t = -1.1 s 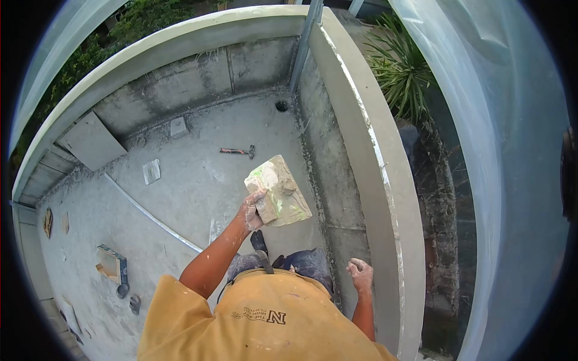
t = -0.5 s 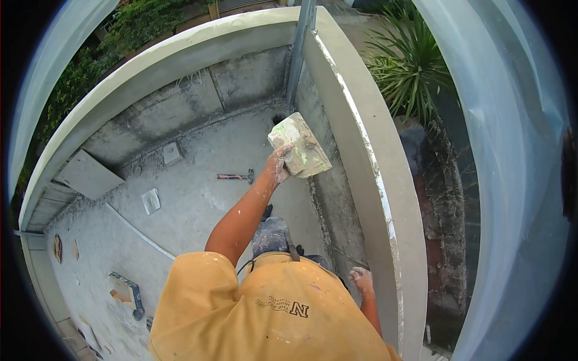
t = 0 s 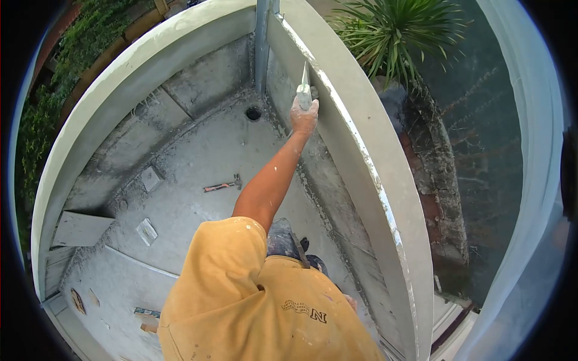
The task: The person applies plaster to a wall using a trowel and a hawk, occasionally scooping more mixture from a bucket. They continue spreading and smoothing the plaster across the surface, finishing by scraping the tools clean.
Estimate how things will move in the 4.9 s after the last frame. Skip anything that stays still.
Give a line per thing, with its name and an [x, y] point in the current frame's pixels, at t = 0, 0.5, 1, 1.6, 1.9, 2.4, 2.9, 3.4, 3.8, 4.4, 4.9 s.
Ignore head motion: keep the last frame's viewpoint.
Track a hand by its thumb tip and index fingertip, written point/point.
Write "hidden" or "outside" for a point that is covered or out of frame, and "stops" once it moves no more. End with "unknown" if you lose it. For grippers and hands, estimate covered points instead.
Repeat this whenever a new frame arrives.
plaster-covered green hand scraper: [305, 87] [297, 110] [315, 114] [373, 240] [337, 167] [389, 263] [361, 238] [394, 286] [400, 330] [398, 310] [403, 346]
left hand: [316, 101]/[306, 93] [306, 126]/[295, 113] [317, 132]/[310, 116] [370, 251]/[366, 238] [344, 183]/[335, 168] [385, 273]/[386, 263] [365, 250]/[359, 238] [391, 295]/[392, 286] [398, 334]/[399, 327] [397, 316]/[397, 310] [400, 350]/[402, 345]
right hand: [338, 297]/[339, 295] [346, 280]/[346, 277] [342, 300]/[343, 296] [364, 304]/[363, 300] [361, 309]/[361, 306] [359, 322]/[359, 319] [369, 336]/[368, 332] [363, 345]/[362, 342] [367, 353]/[366, 350] [367, 356]/[365, 353] [373, 360]/[373, 357]

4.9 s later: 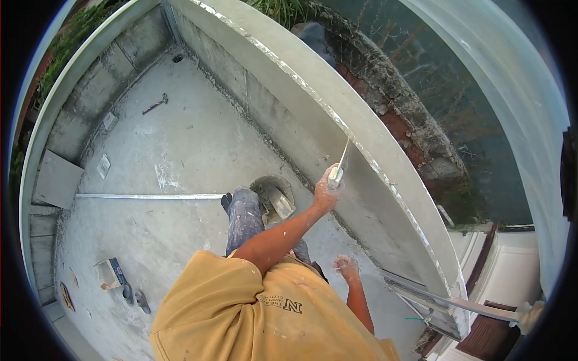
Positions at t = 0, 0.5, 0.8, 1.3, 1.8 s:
plaster-covered green hand scraper: [340, 165] [303, 113] [364, 181] [395, 258] [419, 282]
left hand: [342, 180]/[336, 163] [308, 131]/[301, 120] [367, 196]/[362, 180] [396, 269]/[392, 256] [408, 282]/[408, 277]
right hand: [338, 260]/[337, 257] [329, 311]/[327, 308] [352, 304]/[351, 301] [384, 291]/[381, 285] [411, 299]/[416, 288]

